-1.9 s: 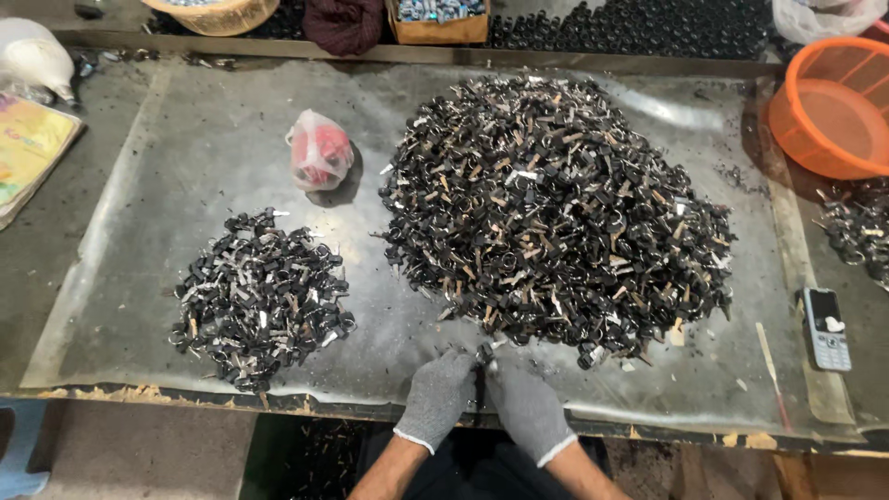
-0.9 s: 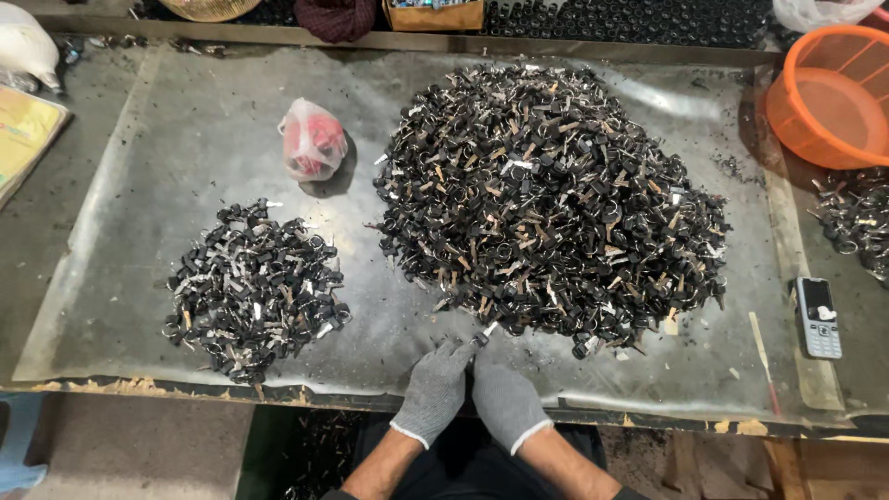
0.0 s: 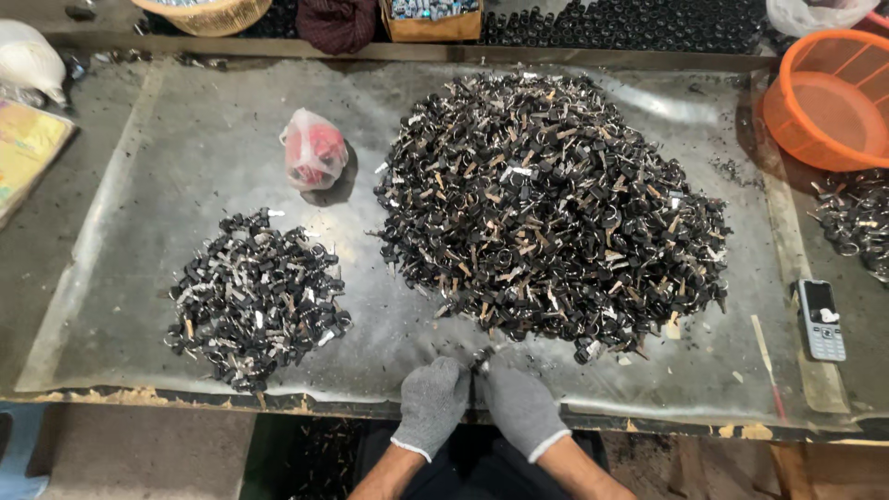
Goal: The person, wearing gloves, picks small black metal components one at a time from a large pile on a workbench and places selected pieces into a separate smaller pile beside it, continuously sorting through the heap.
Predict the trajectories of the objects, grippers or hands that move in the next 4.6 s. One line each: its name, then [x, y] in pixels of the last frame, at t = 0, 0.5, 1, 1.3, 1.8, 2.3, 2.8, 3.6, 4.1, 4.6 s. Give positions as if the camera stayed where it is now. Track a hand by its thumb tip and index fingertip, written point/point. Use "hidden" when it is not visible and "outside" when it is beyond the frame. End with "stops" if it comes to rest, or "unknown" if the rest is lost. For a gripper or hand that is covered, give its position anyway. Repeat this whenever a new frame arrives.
black-headed keys on a ring: [481, 357] [469, 356] [472, 352] [472, 352] [476, 351] [479, 347] [475, 346] [471, 340] [475, 363] [477, 354]
left hand: [463, 376]/[460, 375] [473, 382]/[462, 378] [464, 363]/[467, 348] [463, 365]/[465, 355] [462, 369]/[468, 352] [461, 364]/[471, 347] [463, 367]/[467, 356] [459, 373]/[474, 352] [464, 374]/[455, 373] [464, 372]/[462, 371]
right hand: [486, 377]/[493, 367] [489, 377]/[499, 347] [496, 381]/[499, 377] [480, 373]/[487, 363] [489, 374]/[494, 361] [488, 366]/[491, 342] [479, 371]/[480, 335] [485, 386]/[492, 357] stops

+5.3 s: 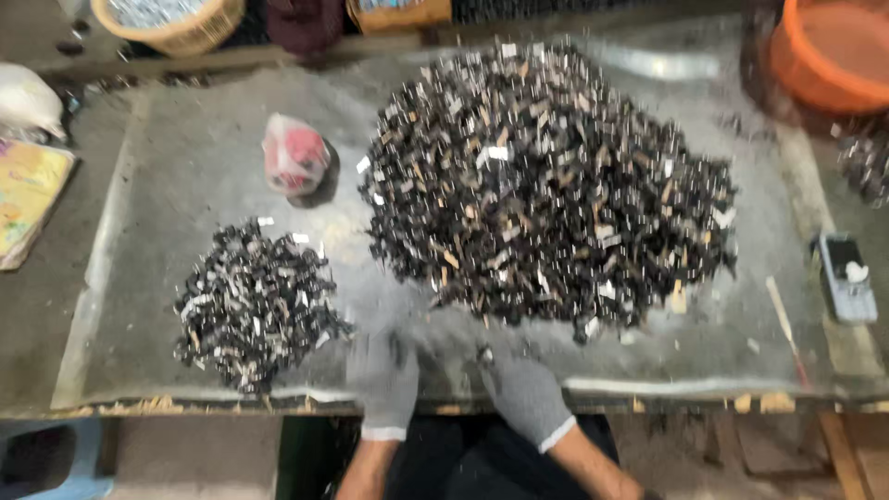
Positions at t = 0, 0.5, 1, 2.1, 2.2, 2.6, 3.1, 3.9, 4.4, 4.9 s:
black-headed keys on a ring: hidden [494, 357] [501, 355] [487, 342] [486, 340] [489, 347] [489, 341] [487, 344] [475, 342] [488, 341]
left hand: [408, 339]/[399, 332] [485, 358]/[486, 348] [491, 365]/[492, 352] [471, 361]/[477, 345] [471, 358]/[474, 345] [473, 365]/[474, 359] [469, 358]/[476, 341] [466, 366]/[469, 355] stops
right hand: [480, 370]/[494, 323] [500, 390]/[499, 373] [502, 401]/[497, 388] [511, 361]/[510, 346] [513, 362]/[506, 336] [512, 370]/[509, 359] [500, 375]/[499, 370] [491, 372]/[502, 360] [492, 370]/[497, 337] [499, 370]/[514, 346]

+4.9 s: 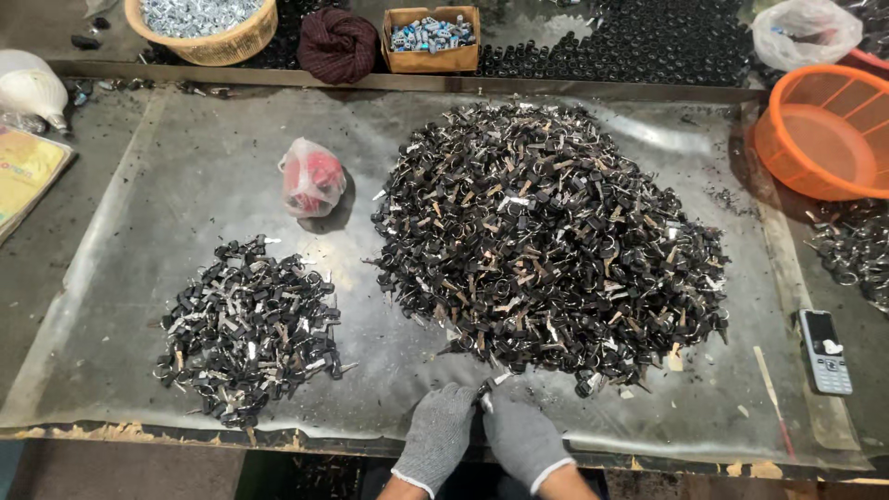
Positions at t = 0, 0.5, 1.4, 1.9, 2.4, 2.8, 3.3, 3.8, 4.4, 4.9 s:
small metal scraping blade: [486, 401] [485, 403] [483, 406] [481, 420] [497, 409] [497, 425] [499, 413] [489, 404] [481, 394] [471, 400]
left hand: [469, 408]/[472, 397] [466, 412]/[474, 391] [466, 412]/[463, 409] [468, 422]/[463, 423] [467, 413]/[456, 416] [458, 395]/[462, 373] [466, 403]/[459, 385] [461, 409]/[468, 390] [463, 405]/[467, 385] [454, 406]/[457, 382]
right hand: [496, 417]/[511, 393] [502, 422]/[501, 386] [488, 421]/[499, 407] [484, 425]/[497, 415] [493, 425]/[505, 404] [493, 443]/[505, 428] [494, 425]/[510, 414] [490, 415]/[499, 404] [488, 408]/[498, 377] [467, 413]/[473, 389]

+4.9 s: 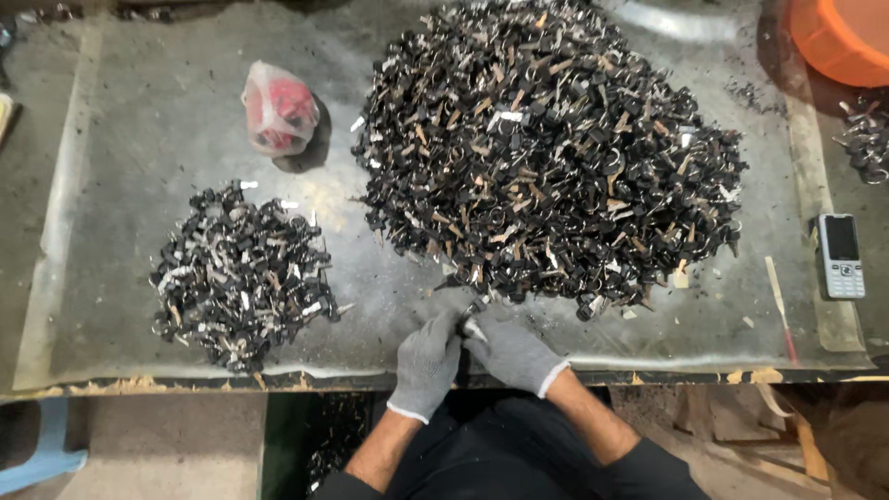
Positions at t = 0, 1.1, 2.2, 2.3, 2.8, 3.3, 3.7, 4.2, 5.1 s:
black-headed keys on a ring: [475, 308] [473, 314] [476, 314] [474, 317] [475, 322] [337, 274] stops
black-headed keys on a ring: hidden hidden hidden hidden hidden [427, 301] [474, 326] [476, 315] [474, 316]
small metal scraping blade: [474, 329] [475, 331] [485, 330] [489, 330] [490, 332] [480, 341] [506, 328] [480, 332] [483, 334]
left hand: [456, 336]/[457, 312] [462, 345]/[459, 346] [468, 343]/[460, 343] [465, 343]/[460, 343] [467, 346]/[462, 343] [439, 302]/[430, 286] [478, 337]/[474, 324] [465, 338]/[465, 327] [456, 341]/[461, 329]
right hand: [470, 341]/[475, 319] [485, 341]/[492, 321] [486, 345]/[490, 309] [488, 347]/[489, 305] [490, 350]/[495, 312] [480, 359]/[493, 334] [500, 355]/[516, 341] [495, 340]/[498, 321] [481, 351]/[490, 312]

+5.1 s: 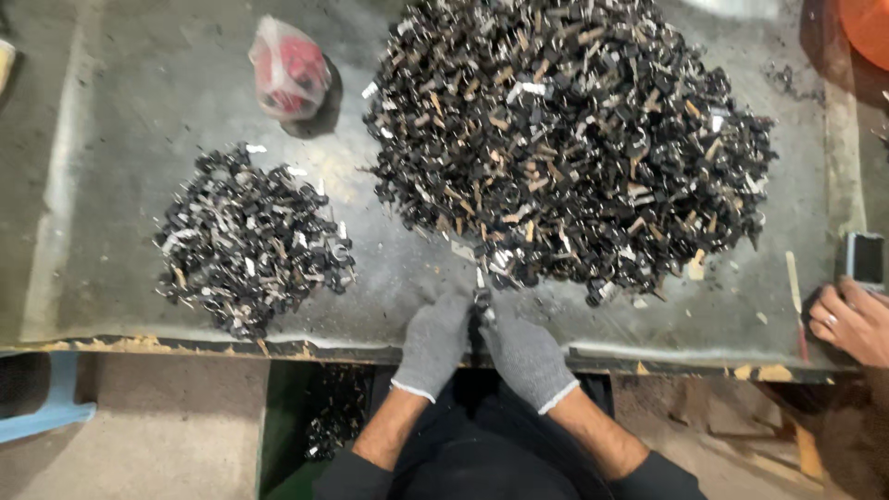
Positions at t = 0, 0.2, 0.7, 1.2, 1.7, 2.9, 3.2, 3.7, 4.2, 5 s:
black-headed keys on a ring: [481, 296] [480, 292] [482, 294] [480, 293] [482, 302] [472, 303] [486, 304] [484, 311] [475, 318] [485, 301]
small metal scraping blade: [489, 315] [485, 310] [488, 313] [488, 310] [483, 316] [481, 310] [485, 324] [486, 321] [479, 350] [490, 317]
left hand: [461, 320]/[466, 309] [462, 324]/[470, 309] [463, 317]/[468, 307] [464, 321]/[466, 304] [463, 319]/[467, 307] [459, 323]/[462, 295] [467, 323]/[459, 322] [467, 330]/[462, 328] [466, 324]/[479, 299] [467, 316]/[468, 305]
right hand: [485, 332]/[497, 293] [497, 324]/[502, 290] [490, 326]/[498, 304] [485, 322]/[492, 300] [488, 327]/[501, 295] [472, 325]/[480, 313] [491, 339]/[500, 330] [493, 332]/[508, 319] [481, 368]/[494, 352] [484, 330]/[498, 304]

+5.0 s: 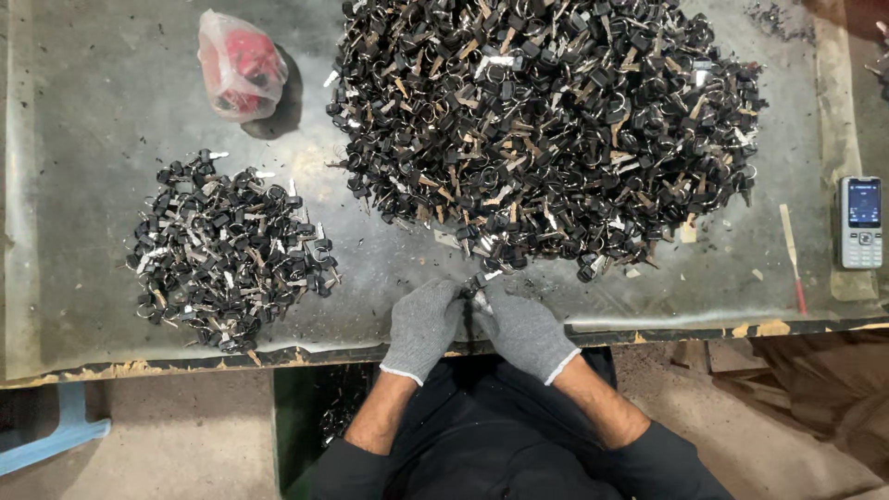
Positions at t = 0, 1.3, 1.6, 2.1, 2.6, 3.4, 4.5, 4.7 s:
black-headed keys on a ring: [475, 285] [472, 276] [472, 276] [474, 282] [470, 287] [329, 260] stops
left hand: [458, 302]/[459, 291] [453, 301]/[452, 277] [453, 309]/[461, 283] [461, 311]/[456, 306] [465, 310]/[458, 315] [453, 277]/[459, 263] [456, 296]/[455, 286] [455, 295]/[457, 286]
right hand: [477, 314]/[489, 286] [483, 304]/[493, 286] [484, 311]/[488, 291] [487, 316]/[496, 299] [484, 307]/[496, 298] [479, 334]/[486, 305] [489, 294]/[481, 268] [485, 294]/[485, 281]

